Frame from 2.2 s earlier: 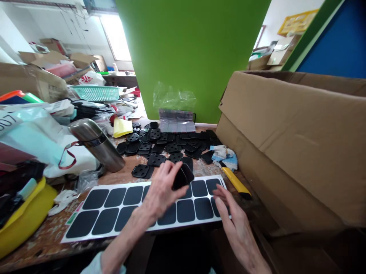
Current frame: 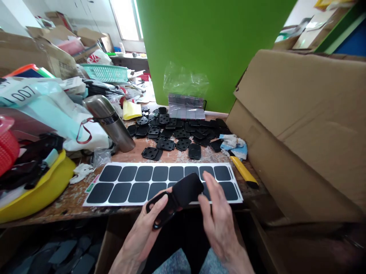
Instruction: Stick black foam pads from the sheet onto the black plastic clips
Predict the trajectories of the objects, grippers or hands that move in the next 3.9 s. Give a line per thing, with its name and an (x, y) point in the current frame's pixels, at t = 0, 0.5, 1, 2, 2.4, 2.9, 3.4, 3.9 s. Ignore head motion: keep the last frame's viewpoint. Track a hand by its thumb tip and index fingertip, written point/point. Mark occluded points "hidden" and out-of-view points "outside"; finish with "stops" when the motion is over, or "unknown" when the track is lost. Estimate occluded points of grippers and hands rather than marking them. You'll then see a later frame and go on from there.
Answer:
black hinged plastic clip: (174, 199) hidden hidden (167, 190) (166, 189) (167, 183) (168, 189) (171, 183)
blue and white cloth: (231, 143) (231, 143) (231, 127) (173, 169) (177, 161) (170, 168) (169, 173) (228, 140)
right hand: (195, 203)/(195, 181) (234, 144)/(232, 137) (239, 124)/(237, 121) (185, 176)/(175, 169) (182, 179)/(172, 172) (185, 179)/(176, 170) (183, 180)/(172, 171) (221, 150)/(217, 145)

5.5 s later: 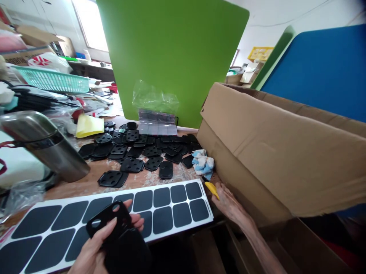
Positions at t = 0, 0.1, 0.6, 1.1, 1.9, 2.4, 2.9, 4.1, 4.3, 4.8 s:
black hinged plastic clip: hidden (114, 241) (99, 256) (107, 254) (126, 230) (144, 177) (145, 181) stops
black hinged plastic clip: (113, 179) (113, 179) (113, 179) (113, 179) (113, 179) (113, 179) (103, 176) (146, 214) (144, 222) (136, 227)
yellow utility knife: (213, 190) (212, 192) (157, 244) (148, 244) (184, 223) (171, 169) (202, 177) (209, 184) stops
right hand: (214, 193)/(211, 188) (217, 197)/(214, 191) (156, 250)/(148, 233) (158, 237)/(147, 226) (172, 217)/(172, 213) (168, 170)/(168, 170) (203, 179)/(203, 175) (171, 211)/(165, 204) (172, 205)/(166, 208) (157, 233)/(159, 201)

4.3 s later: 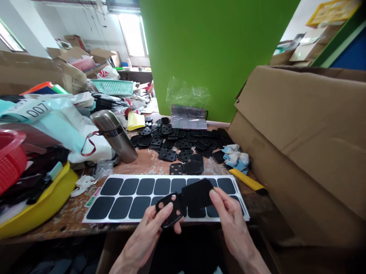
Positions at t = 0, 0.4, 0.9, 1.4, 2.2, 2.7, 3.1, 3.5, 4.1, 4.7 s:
black hinged plastic clip: (184, 202) (178, 205) (182, 205) (182, 202) (204, 162) (188, 165) stops
black hinged plastic clip: (168, 155) (168, 155) (168, 155) (168, 155) (171, 155) (171, 156) (175, 177) (183, 180) (180, 200) (178, 199)
left hand: (175, 204)/(181, 214) (172, 203)/(173, 195) (162, 216)/(169, 187) (160, 190)/(169, 184) (171, 162)/(175, 150) (169, 155)/(170, 147) (173, 173)/(176, 164) unknown
right hand: (210, 193)/(203, 195) (196, 215)/(196, 187) (211, 192)/(204, 188) (210, 196)/(205, 194) (220, 161)/(218, 161) (191, 169)/(192, 154) (183, 190)/(176, 173) (196, 189)/(187, 184) (209, 186)/(200, 187) (203, 185)/(202, 188)

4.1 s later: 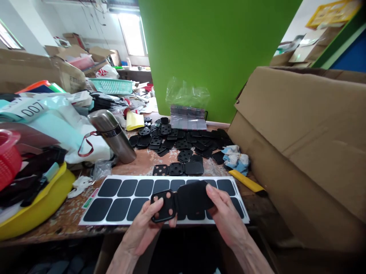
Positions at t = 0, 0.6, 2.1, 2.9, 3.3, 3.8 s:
black hinged plastic clip: (180, 202) (177, 202) (155, 191) (164, 188) (164, 191) (185, 170)
yellow utility knife: (247, 181) (247, 181) (237, 175) (181, 200) (192, 187) (216, 181)
left hand: (165, 199)/(171, 198) (164, 202)/(171, 192) (147, 175)/(153, 169) (172, 180)/(179, 175) (169, 190)/(178, 183) (161, 154)/(166, 153)
right hand: (209, 188)/(200, 189) (203, 187)/(202, 190) (244, 182)/(240, 174) (187, 200)/(179, 187) (196, 192)/(192, 185) (201, 177)/(205, 182)

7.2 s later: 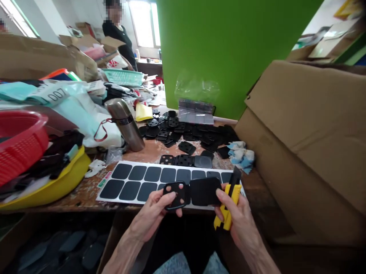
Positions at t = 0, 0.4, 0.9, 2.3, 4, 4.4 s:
black hinged plastic clip: (192, 193) (191, 194) (187, 193) (156, 191) hidden (182, 207)
blue and white cloth: (241, 155) (241, 155) (241, 155) (241, 155) (242, 138) (184, 177)
yellow utility knife: (228, 202) (225, 210) (218, 215) (209, 176) (237, 171) (237, 171)
left hand: (177, 193)/(185, 191) (169, 197)/(177, 180) (168, 186)/(175, 174) (169, 180)/(176, 177) unknown
right hand: (219, 192)/(218, 189) (219, 194)/(219, 193) (212, 197)/(212, 198) (204, 180)/(202, 179) (252, 133)/(250, 129) (202, 182)/(191, 175)

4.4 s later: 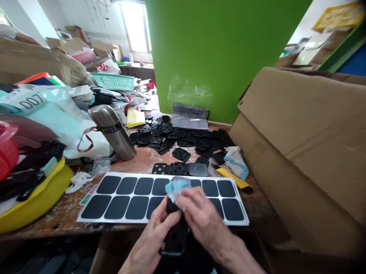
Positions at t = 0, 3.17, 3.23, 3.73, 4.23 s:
black hinged plastic clip: (176, 225) hidden hidden hidden (133, 206)
blue and white cloth: (178, 188) hidden hidden hidden (210, 219)

